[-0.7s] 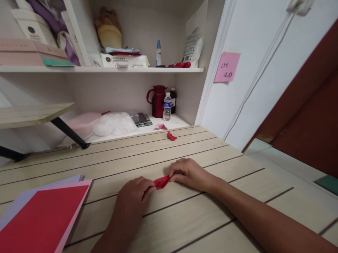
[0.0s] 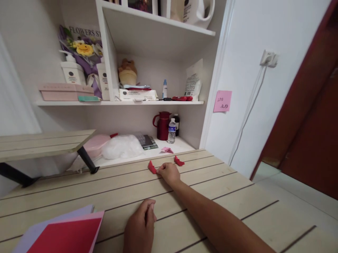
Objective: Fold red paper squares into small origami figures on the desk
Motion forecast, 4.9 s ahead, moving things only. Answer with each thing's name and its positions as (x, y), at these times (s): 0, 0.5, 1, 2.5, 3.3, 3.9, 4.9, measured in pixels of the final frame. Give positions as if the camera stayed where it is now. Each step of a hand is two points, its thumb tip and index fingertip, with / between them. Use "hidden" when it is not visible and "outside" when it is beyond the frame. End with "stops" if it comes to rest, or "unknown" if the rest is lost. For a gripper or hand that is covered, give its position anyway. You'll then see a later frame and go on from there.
red origami figure: (152, 168) (151, 163) (152, 164) (153, 164) (161, 188) (154, 222) (176, 230)
left hand: (151, 203)/(155, 203) (153, 205)/(158, 207) (154, 207)/(159, 208) (158, 213)/(163, 216) (142, 196)/(137, 189) (150, 208)/(155, 204) (176, 225)/(173, 210)
right hand: (160, 170)/(161, 167) (154, 167)/(156, 170) (156, 163)/(158, 163) (154, 167)/(156, 166) (167, 191)/(166, 194) (172, 221)/(169, 217) (175, 215)/(170, 206)

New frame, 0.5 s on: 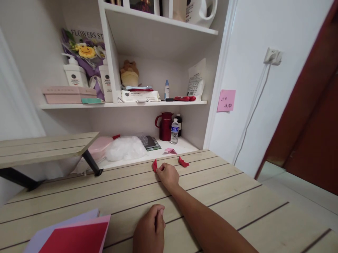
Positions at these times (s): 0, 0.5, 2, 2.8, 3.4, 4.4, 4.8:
red origami figure: (155, 166) (156, 167) (157, 166) (167, 192) (162, 228) (186, 237) (188, 235)
left hand: (160, 209)/(165, 212) (161, 212)/(166, 212) (165, 218)/(170, 221) (149, 201)/(143, 193) (157, 213)/(163, 209) (186, 232)/(181, 215) (182, 227)/(181, 215)
right hand: (158, 169)/(160, 173) (160, 166)/(162, 165) (158, 170)/(160, 168) (174, 195)/(173, 198) (182, 227)/(178, 224) (184, 221)/(178, 211) (188, 220)/(177, 211)

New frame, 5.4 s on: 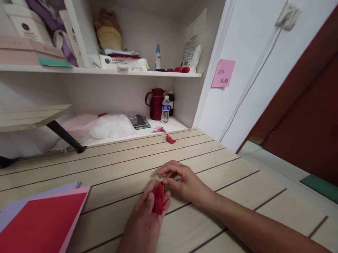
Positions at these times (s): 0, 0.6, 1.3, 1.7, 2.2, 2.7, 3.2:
red origami figure: (158, 198) (161, 199) (162, 196) (142, 183) (148, 186) (149, 184) (147, 182)
left hand: (153, 191)/(156, 181) (157, 192)/(157, 178) (157, 189)/(158, 177) (140, 183)/(136, 170) (144, 181)/(140, 170) stops
right hand: (164, 182)/(158, 176) (164, 194)/(154, 177) (167, 190)/(151, 176) (159, 188)/(159, 180) (150, 204)/(156, 194) (149, 202)/(154, 197) (153, 190)/(155, 196)

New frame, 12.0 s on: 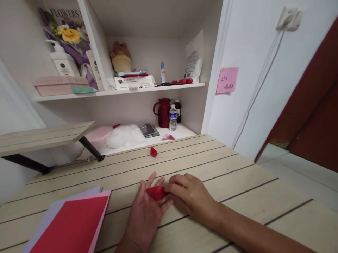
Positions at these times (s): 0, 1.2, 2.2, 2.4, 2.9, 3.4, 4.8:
red origami figure: (157, 192) (159, 193) (162, 196) (162, 194) (163, 194) (164, 195) (164, 149)
left hand: (150, 179)/(156, 172) (152, 181)/(159, 174) (154, 184)/(162, 177) (155, 184)/(161, 177) (154, 183)/(162, 177) (154, 183)/(164, 177) unknown
right hand: (171, 194)/(166, 194) (172, 197)/(169, 198) (171, 197)/(173, 202) (172, 197)/(168, 192) (176, 195)/(169, 187) (176, 196)/(175, 200) (169, 149)/(170, 148)

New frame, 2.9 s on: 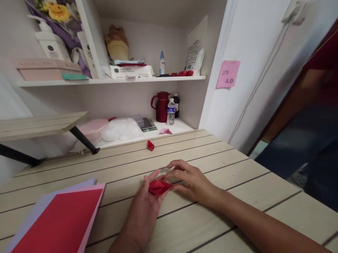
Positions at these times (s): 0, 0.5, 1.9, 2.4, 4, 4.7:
red origami figure: (160, 187) (160, 188) (161, 143) (159, 143) (167, 150) (176, 187)
right hand: (172, 188)/(166, 180) (172, 189)/(171, 193) (166, 143)/(167, 142) (159, 149)/(158, 143) (176, 152)/(174, 154) (194, 194)/(188, 190)

